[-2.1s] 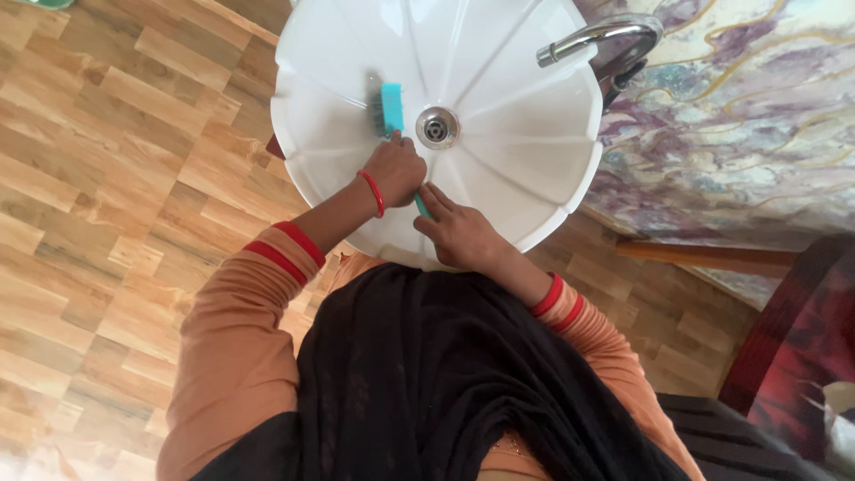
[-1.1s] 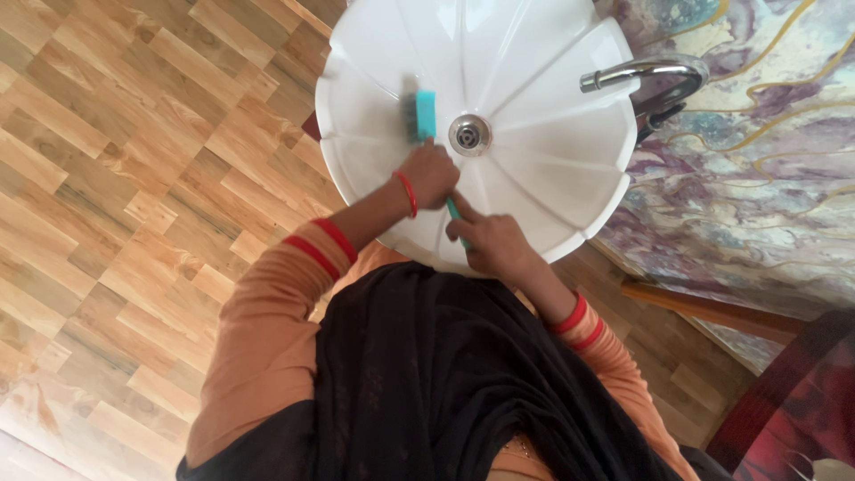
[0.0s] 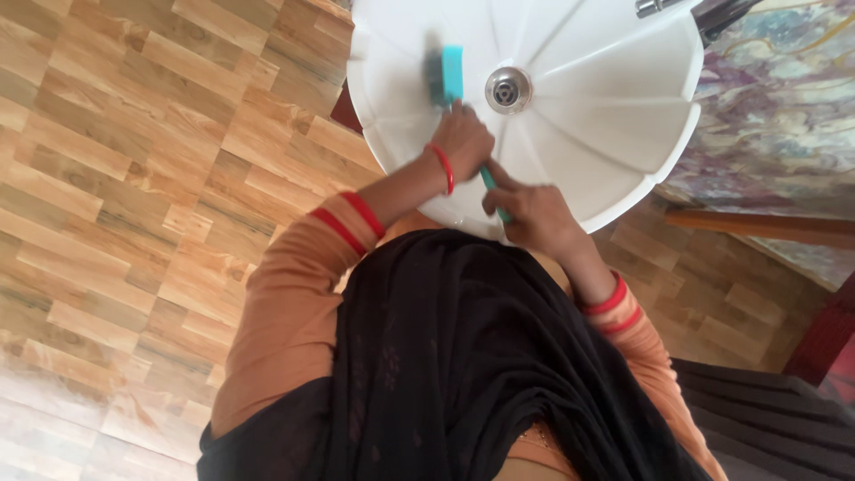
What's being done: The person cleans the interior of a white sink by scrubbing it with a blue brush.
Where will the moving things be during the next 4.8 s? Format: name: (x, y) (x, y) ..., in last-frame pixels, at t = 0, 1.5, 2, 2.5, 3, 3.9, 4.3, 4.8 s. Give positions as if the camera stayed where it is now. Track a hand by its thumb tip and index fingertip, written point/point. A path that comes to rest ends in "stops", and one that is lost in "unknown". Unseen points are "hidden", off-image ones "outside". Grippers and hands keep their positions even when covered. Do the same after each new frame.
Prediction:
blue scrubbing brush: (453, 80) (474, 91) (476, 91) (485, 98) (477, 82) (468, 50) (507, 109) (506, 82)
left hand: (475, 154)/(468, 149) (510, 142)/(505, 134) (511, 141)/(507, 132) (528, 145)/(514, 135) (518, 127)/(513, 125) (490, 117)/(483, 109) (508, 173)/(509, 157) (509, 150)/(509, 137)
right hand: (512, 219)/(500, 212) (569, 171)/(562, 171) (564, 173)/(561, 172) (560, 173)/(551, 157) (552, 154)/(546, 140) (526, 158)/(511, 152) (555, 225)/(537, 214) (559, 201)/(539, 189)

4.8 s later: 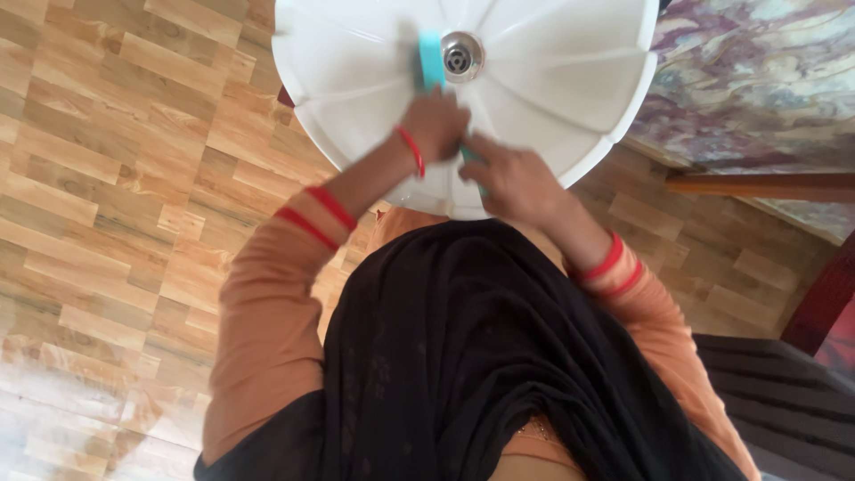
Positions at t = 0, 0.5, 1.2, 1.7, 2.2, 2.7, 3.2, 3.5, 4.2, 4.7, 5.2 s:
blue scrubbing brush: (433, 68) (440, 87) (456, 96) (446, 95) (447, 101) (445, 68) (457, 76) (460, 44) (456, 69) (477, 45) (475, 19)
left hand: (454, 138)/(454, 124) (465, 145)/(460, 136) (477, 159)/(472, 144) (468, 161)/(462, 147) (453, 168)/(451, 157) (446, 139)/(447, 130) (444, 162)/(453, 128) (448, 139)/(454, 103) (446, 144)/(452, 123) (462, 115)/(476, 94) (464, 97)/(466, 78)
right hand: (494, 186)/(471, 176) (507, 185)/(489, 181) (504, 206)/(490, 196) (500, 205)/(483, 199) (469, 214)/(456, 205) (463, 195)/(450, 187) (457, 193)/(446, 169) (470, 181)/(450, 153) (465, 198)/(445, 174) (459, 175)/(451, 161) (465, 156)/(461, 144)

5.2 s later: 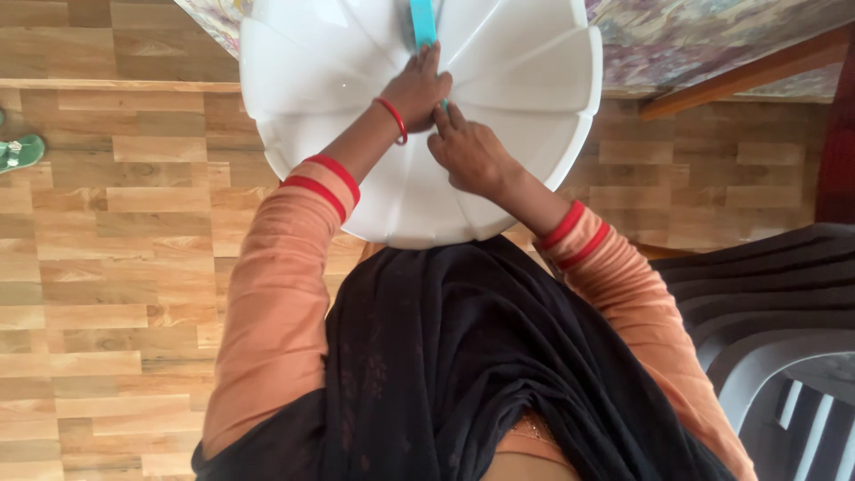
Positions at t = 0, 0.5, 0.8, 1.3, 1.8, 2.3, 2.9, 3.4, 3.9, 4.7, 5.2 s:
blue scrubbing brush: (423, 28) (444, 61) (443, 38) (460, 60) (419, 38) (419, 17) (399, 41) (371, 16) (374, 25) (358, 106) (363, 113)
left hand: (440, 102)/(436, 84) (458, 132)/(453, 121) (469, 118)/(461, 106) (475, 134)/(468, 121) (449, 105)/(444, 87) (441, 88)/(436, 73) (438, 106)/(430, 91) (420, 76)/(409, 69) (416, 80)/(407, 68) (417, 149)/(405, 141) (420, 158)/(410, 155)
right hand: (461, 155)/(453, 146) (453, 179)/(453, 167) (467, 168)/(461, 157) (475, 193)/(469, 179) (480, 164)/(464, 155) (477, 144)/(459, 133) (478, 158)/(457, 152) (458, 132)/(445, 128) (461, 126)/(443, 125) (462, 179)/(449, 180) (475, 184)/(451, 191)

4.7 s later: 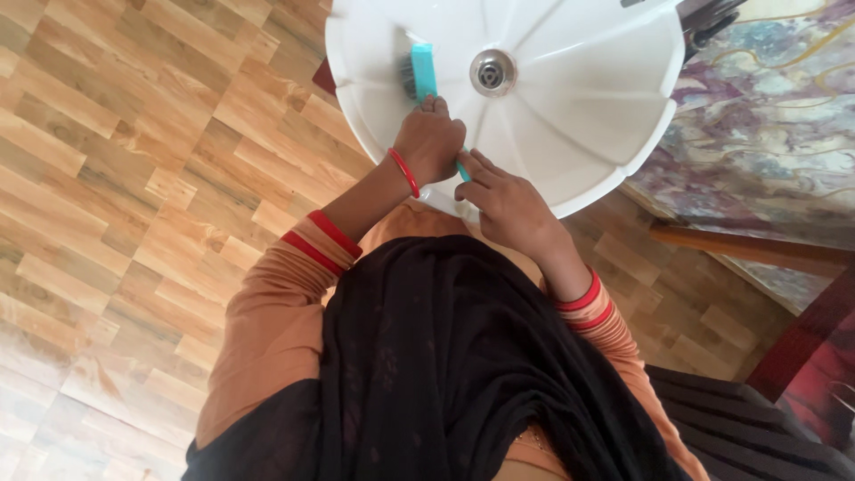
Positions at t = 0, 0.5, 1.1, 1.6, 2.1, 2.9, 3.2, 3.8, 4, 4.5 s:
blue scrubbing brush: (423, 77) (424, 87) (468, 130) (478, 121) (482, 42) (484, 65) (478, 85) (483, 127) (503, 127) (497, 138)
left hand: (454, 147)/(448, 134) (452, 157)/(444, 149) (475, 195)/(482, 171) (479, 193)/(485, 168) (484, 118)/(487, 97) (480, 132)/(485, 113) (478, 156)/(475, 144) (489, 187)/(487, 173) (510, 182)/(502, 170) (521, 195)/(508, 175)
right hand: (478, 200)/(467, 195) (487, 212)/(462, 205) (495, 230)/(474, 214) (504, 234)/(490, 200) (520, 173)/(500, 133) (501, 201)/(487, 160) (503, 212)/(483, 170) (494, 232)/(497, 198) (494, 214)/(503, 194) (507, 225)/(513, 228)

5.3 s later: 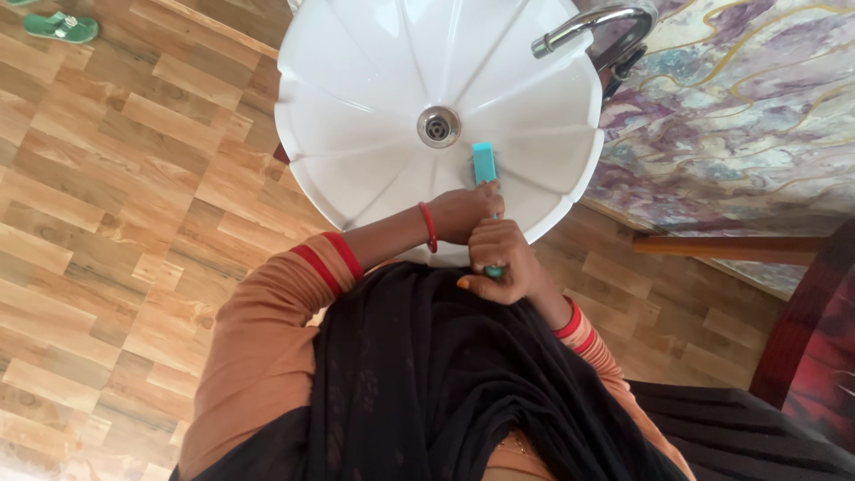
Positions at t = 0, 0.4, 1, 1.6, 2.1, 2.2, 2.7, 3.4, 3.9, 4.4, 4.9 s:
blue scrubbing brush: (484, 167) (481, 140) (480, 159) (473, 164) (449, 155) (457, 140) (451, 128) (432, 99) (434, 111) (439, 142) (453, 127)
left hand: (488, 230)/(486, 217) (495, 204)/(493, 187) (487, 216)/(486, 202) (486, 220)/(478, 208) (482, 210)/(471, 208) (487, 191)/(477, 189) (485, 184)/(476, 179) (470, 153)/(460, 152) (468, 161)/(460, 160) (478, 201)/(468, 198) (476, 186)/(470, 178)
right hand: (465, 280)/(495, 270) (460, 246)/(489, 242) (448, 268)/(470, 266) (460, 249)/(472, 251) (479, 230)/(494, 239) (472, 208)/(494, 218) (474, 204)/(498, 211) (452, 174)/(478, 180) (445, 200)/(469, 200) (462, 242)/(488, 242) (458, 227)/(475, 230)

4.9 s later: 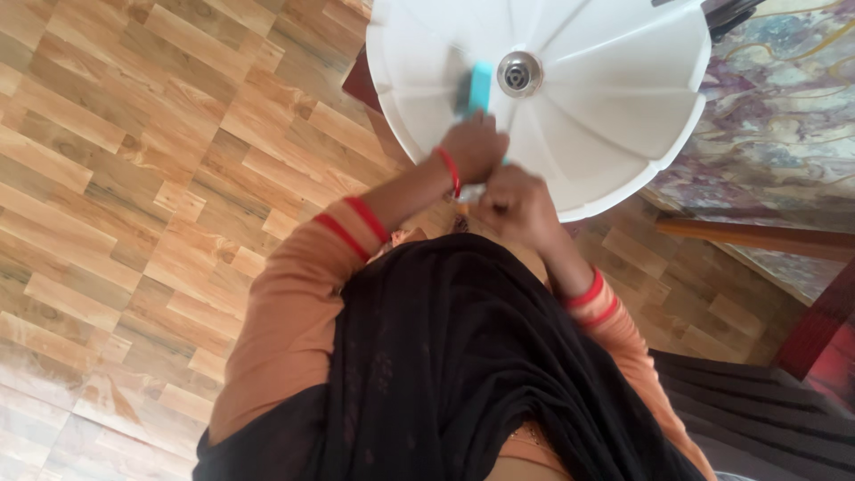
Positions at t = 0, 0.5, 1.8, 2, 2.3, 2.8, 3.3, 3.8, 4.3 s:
blue scrubbing brush: (480, 92) (486, 44) (482, 83) (476, 81) (469, 28) (464, 16) (492, 5) (476, 4) (510, 39)
left hand: (496, 159)/(490, 150) (497, 102)/(494, 92) (495, 154)/(490, 138) (486, 151)/(483, 133) (480, 102)/(481, 77) (472, 90)/(475, 67) (482, 81)/(484, 66) (470, 76)/(472, 63) (495, 119)/(500, 106)
right hand: (474, 205)/(491, 210) (461, 158)/(489, 160) (504, 182)/(500, 153) (516, 196)/(495, 159) (510, 162)/(488, 117) (499, 152)/(474, 107) (484, 138)/(482, 101) (465, 131)/(467, 99) (476, 157)/(482, 126)

